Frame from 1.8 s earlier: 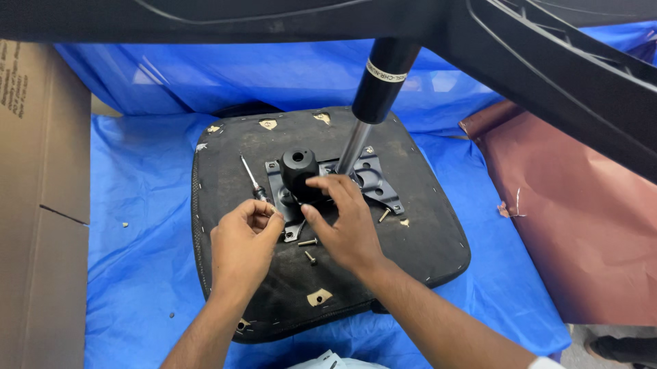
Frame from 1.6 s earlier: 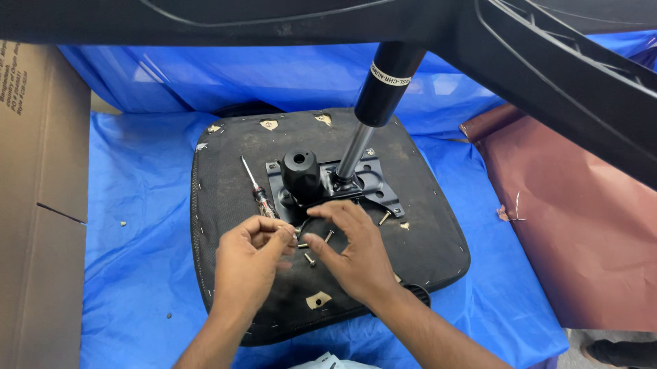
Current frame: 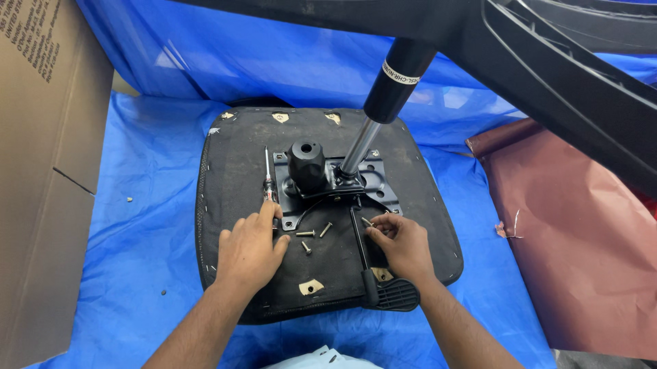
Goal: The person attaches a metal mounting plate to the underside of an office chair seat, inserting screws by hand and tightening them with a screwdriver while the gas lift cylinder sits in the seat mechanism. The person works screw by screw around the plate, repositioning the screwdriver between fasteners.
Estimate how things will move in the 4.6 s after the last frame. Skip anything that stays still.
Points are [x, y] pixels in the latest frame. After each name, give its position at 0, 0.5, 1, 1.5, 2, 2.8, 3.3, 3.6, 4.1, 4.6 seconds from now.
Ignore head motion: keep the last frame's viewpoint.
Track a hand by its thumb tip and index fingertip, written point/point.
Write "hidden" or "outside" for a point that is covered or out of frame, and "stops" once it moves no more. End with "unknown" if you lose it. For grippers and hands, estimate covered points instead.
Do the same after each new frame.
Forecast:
red-handled screwdriver: [269, 186] [252, 188] [302, 184] [415, 198] [426, 139] [407, 120] stops
left hand: [287, 238]/[276, 217] [260, 214]/[262, 201] [297, 183]/[292, 169] [349, 190]/[329, 146] [301, 231]/[280, 198] [306, 233]/[285, 201] stops
right hand: [369, 232]/[373, 224] [387, 225]/[391, 214] [374, 213]/[381, 185] [400, 205]/[401, 197] [409, 145]/[411, 135] [395, 124]/[394, 121] [397, 125]/[403, 115] [406, 109]/[410, 111] [402, 119]/[425, 103] [410, 97]/[423, 102]

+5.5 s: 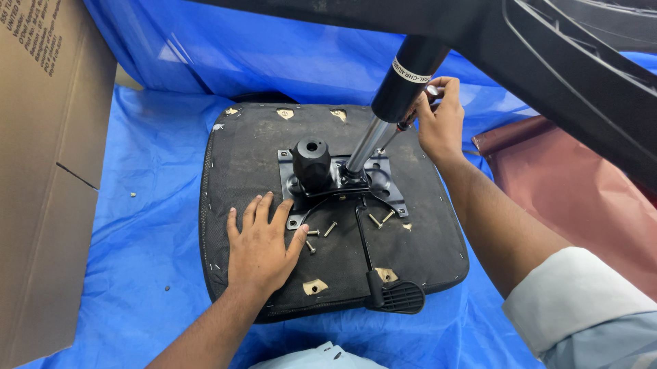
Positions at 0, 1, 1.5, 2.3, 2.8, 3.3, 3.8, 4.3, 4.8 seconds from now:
left hand: [305, 228]/[285, 200] [302, 229]/[285, 200] [301, 227]/[284, 200] [403, 132]/[360, 82] [416, 114]/[387, 90] [420, 119]/[388, 96] [421, 110]/[380, 91] [391, 148]/[371, 118] [363, 158]/[335, 139]
right hand: [416, 90]/[430, 91] [418, 95]/[429, 80] [417, 99]/[429, 79] [420, 96]/[433, 87] [423, 98]/[434, 83] [421, 97]/[433, 83] [419, 96]/[432, 83] [415, 95]/[428, 82] [413, 93]/[425, 75]

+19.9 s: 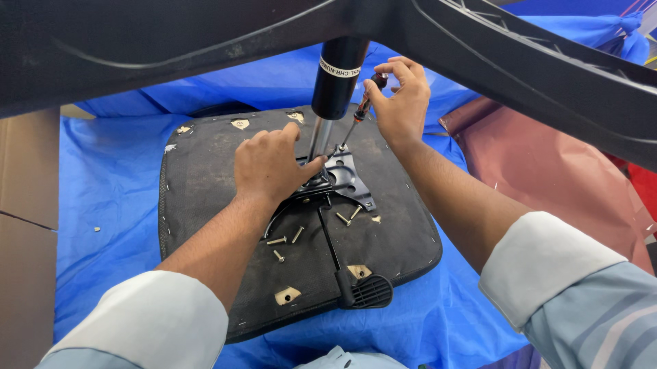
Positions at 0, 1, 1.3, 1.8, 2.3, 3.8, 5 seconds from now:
red-handled screwdriver: [362, 111] [360, 111] [359, 110] [361, 109] [360, 108] [368, 115] [371, 124]
right hand: [369, 83]/[378, 71] [367, 90]/[374, 69] [368, 85]/[375, 66] [368, 84]/[372, 68] [366, 79]/[372, 76] [384, 95]/[381, 72] [384, 95]/[388, 106]

